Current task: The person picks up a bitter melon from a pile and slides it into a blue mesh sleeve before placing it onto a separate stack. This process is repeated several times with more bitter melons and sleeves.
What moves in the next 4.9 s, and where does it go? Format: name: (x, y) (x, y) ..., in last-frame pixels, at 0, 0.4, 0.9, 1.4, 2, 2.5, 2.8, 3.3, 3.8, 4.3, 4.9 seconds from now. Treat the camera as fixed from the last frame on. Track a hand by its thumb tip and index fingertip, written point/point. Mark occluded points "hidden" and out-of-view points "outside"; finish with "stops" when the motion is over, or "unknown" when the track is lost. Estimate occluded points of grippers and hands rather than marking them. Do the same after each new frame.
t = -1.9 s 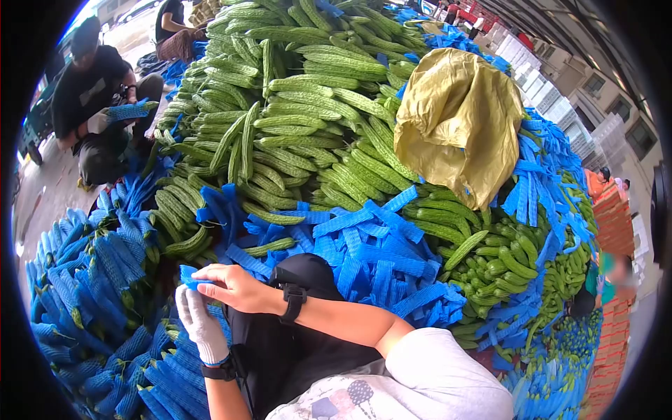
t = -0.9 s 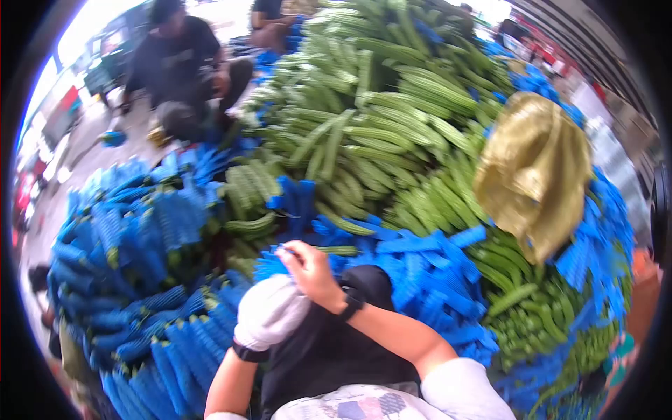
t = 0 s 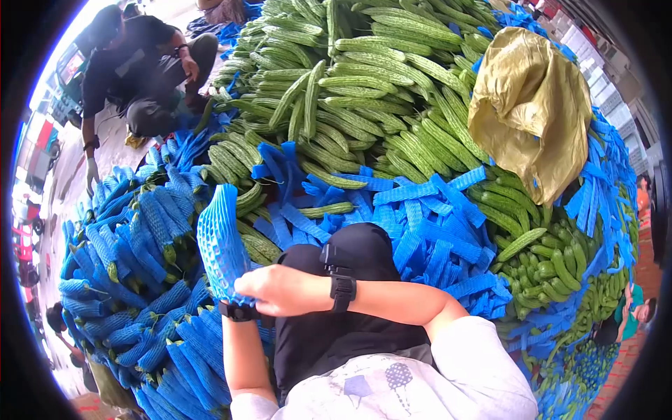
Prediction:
blue mesh sleeve: (223, 247) (224, 265) (216, 279) (232, 300) (226, 367) (226, 346) (226, 345) (236, 341) (261, 277) (388, 224) (561, 384)
green bitter melon: hidden hidden (448, 121) (422, 128) (216, 249) (180, 265) (187, 261) (217, 242) (281, 170) (397, 219) (552, 390)
left hand: (256, 246)/(249, 230) (250, 232)/(250, 218) (226, 254)/(218, 236) (222, 258)/(230, 237) (232, 330)/(215, 296) (217, 320)/(202, 309) (212, 315)/(205, 301) (231, 309)/(227, 297) (277, 274)/(264, 253) (338, 264)/(337, 240) (389, 185)/(402, 187)
right hand: (257, 307)/(244, 295) (395, 142)/(392, 134) (444, 147)/(446, 130) (436, 117)/(450, 101) (222, 192)/(214, 197) (211, 333)/(211, 307) (212, 325)/(220, 301) (215, 325)/(220, 318) (258, 200)/(272, 203) (446, 182)/(472, 175) (544, 390)/(550, 388)

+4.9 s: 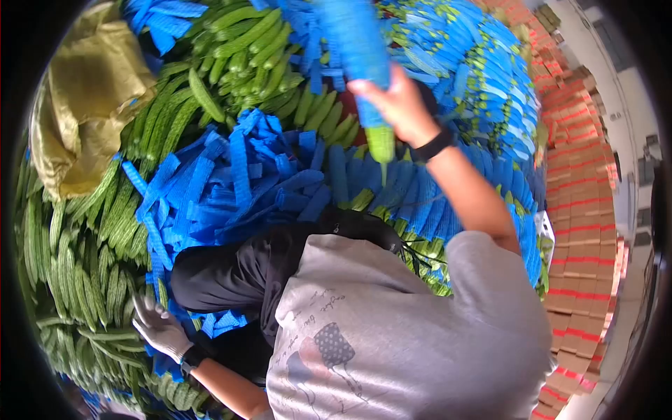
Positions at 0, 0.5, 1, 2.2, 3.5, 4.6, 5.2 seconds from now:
blue mesh sleeve: (357, 52) (490, 174) (515, 228) hidden hidden hidden hidden
green bitter melon: (361, 69) (489, 178) (514, 232) hidden hidden hidden hidden
blue mesh sleeve: hidden hidden hidden (215, 171) (168, 373) (151, 356) outside
left hand: (131, 320)/(132, 296) (146, 271)/(153, 259) (158, 277)/(158, 270) (159, 345)/(155, 339) (158, 381)/(150, 372) (188, 357)/(185, 357) outside
right hand: (353, 86)/(360, 70) (477, 193)/(477, 193) (506, 245)/(520, 235) (209, 164)/(213, 163) (168, 379)/(161, 371) (170, 385)/(161, 383) (199, 418)/(197, 419)

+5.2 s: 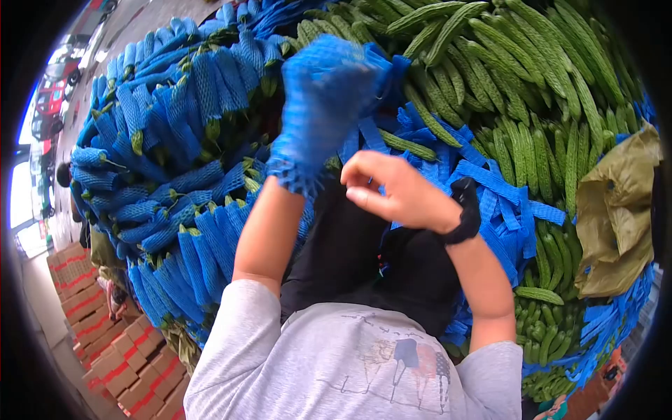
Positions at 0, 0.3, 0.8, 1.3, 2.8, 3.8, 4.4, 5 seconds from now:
blue mesh sleeve: (320, 105) (257, 170) (280, 155) (275, 135) (443, 97) (346, 125) (298, 143) (326, 166)
green bitter melon: hidden hidden hidden hidden hidden (492, 103) (530, 135) (539, 167)
bunch of green bitter melons: (312, 141) (312, 141) (312, 141) (305, 133) (460, 91) (447, 106) stops
bitter melon in blue mesh: hidden hidden hidden hidden (358, 110) (367, 100) (332, 155) hidden
left hand: (320, 73)/(353, 63) (248, 146)/(264, 134) (285, 150)/(280, 140) (279, 125)/(278, 116) (443, 84)/(443, 79) (358, 109)/(359, 102) (321, 116)/(318, 103) (351, 162)/(346, 160)
right hand: (353, 194)/(351, 182) (350, 148)/(353, 144) (307, 142)/(319, 127) (291, 143)/(315, 121) (462, 81)/(464, 59) (493, 67)/(490, 54) (557, 117)/(560, 106) (576, 159)/(587, 152)

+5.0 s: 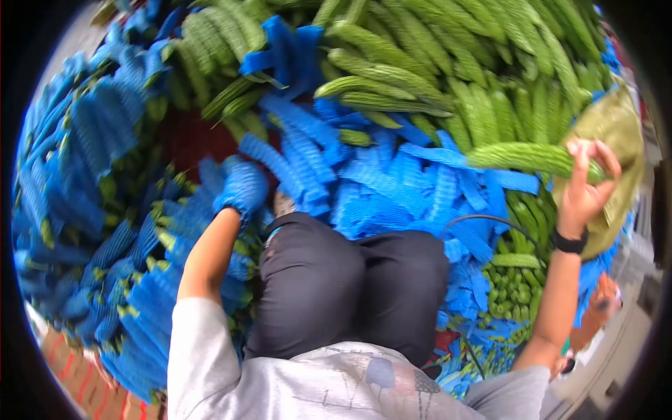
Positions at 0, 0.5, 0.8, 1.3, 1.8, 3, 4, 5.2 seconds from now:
blue mesh sleeve: (242, 189) (203, 306) outside outside outside (92, 344) (240, 185) hidden
green bitter melon: (530, 159) (593, 224) (610, 372) hidden (579, 390) (86, 342) (240, 185) hidden
left hand: (269, 176)/(264, 174) (223, 282)/(232, 151) outside outside/(534, 410) outside (129, 374)/(99, 332) (253, 208)/(249, 205) (485, 380)/(498, 314)
right hand: (582, 149)/(597, 142) (652, 257)/(651, 255) unknown

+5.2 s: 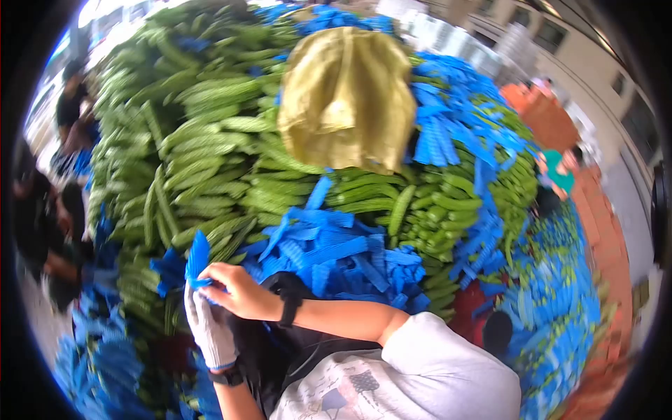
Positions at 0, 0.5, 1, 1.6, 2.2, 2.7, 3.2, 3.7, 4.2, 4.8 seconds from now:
blue mesh sleeve: (197, 260) (310, 197) (282, 271) (274, 270) (280, 248) (306, 239) (292, 268) (257, 265) (235, 281) (236, 279)
left hand: (199, 294)/(193, 278) (296, 263)/(285, 239) (282, 284)/(279, 264) (282, 285)/(266, 262) (284, 283)/(270, 259) (284, 280)/(269, 259) (300, 291)/(301, 279) (263, 324)/(260, 312) (251, 287)/(246, 274) (250, 294)/(245, 282)
right hand: (204, 291)/(204, 281) (293, 263)/(294, 239) (282, 287)/(287, 279) (285, 274)/(287, 273) (283, 285)/(286, 270) (299, 252)/(299, 248) (295, 264)/(301, 261) (268, 319)/(265, 309) (267, 316)/(271, 312) (257, 315)/(253, 299)

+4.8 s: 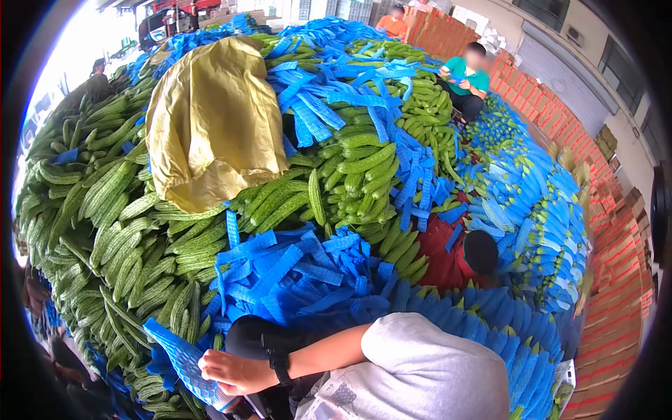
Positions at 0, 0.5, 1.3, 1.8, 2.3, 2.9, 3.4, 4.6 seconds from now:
blue mesh sleeve: (189, 365) (187, 362) (189, 356) (192, 360) (198, 363) (222, 405) (226, 418) (192, 353)
green bitter melon: hidden hidden hidden (191, 215) (176, 258) (129, 309) (139, 319) (191, 349)
left hand: (210, 369)/(201, 360) (202, 364)/(194, 357) (187, 326)/(177, 321) (171, 327)/(163, 324) (193, 332)/(186, 328) (201, 392)/(197, 379) (206, 391)/(201, 375) (222, 404)/(211, 389)
right hand: (221, 386)/(206, 378) (221, 379)/(215, 379) (209, 255)/(210, 251) (207, 212)/(205, 209) (182, 269)/(187, 272) (167, 383)/(157, 357) (201, 410)/(194, 395) (165, 304)/(159, 268)

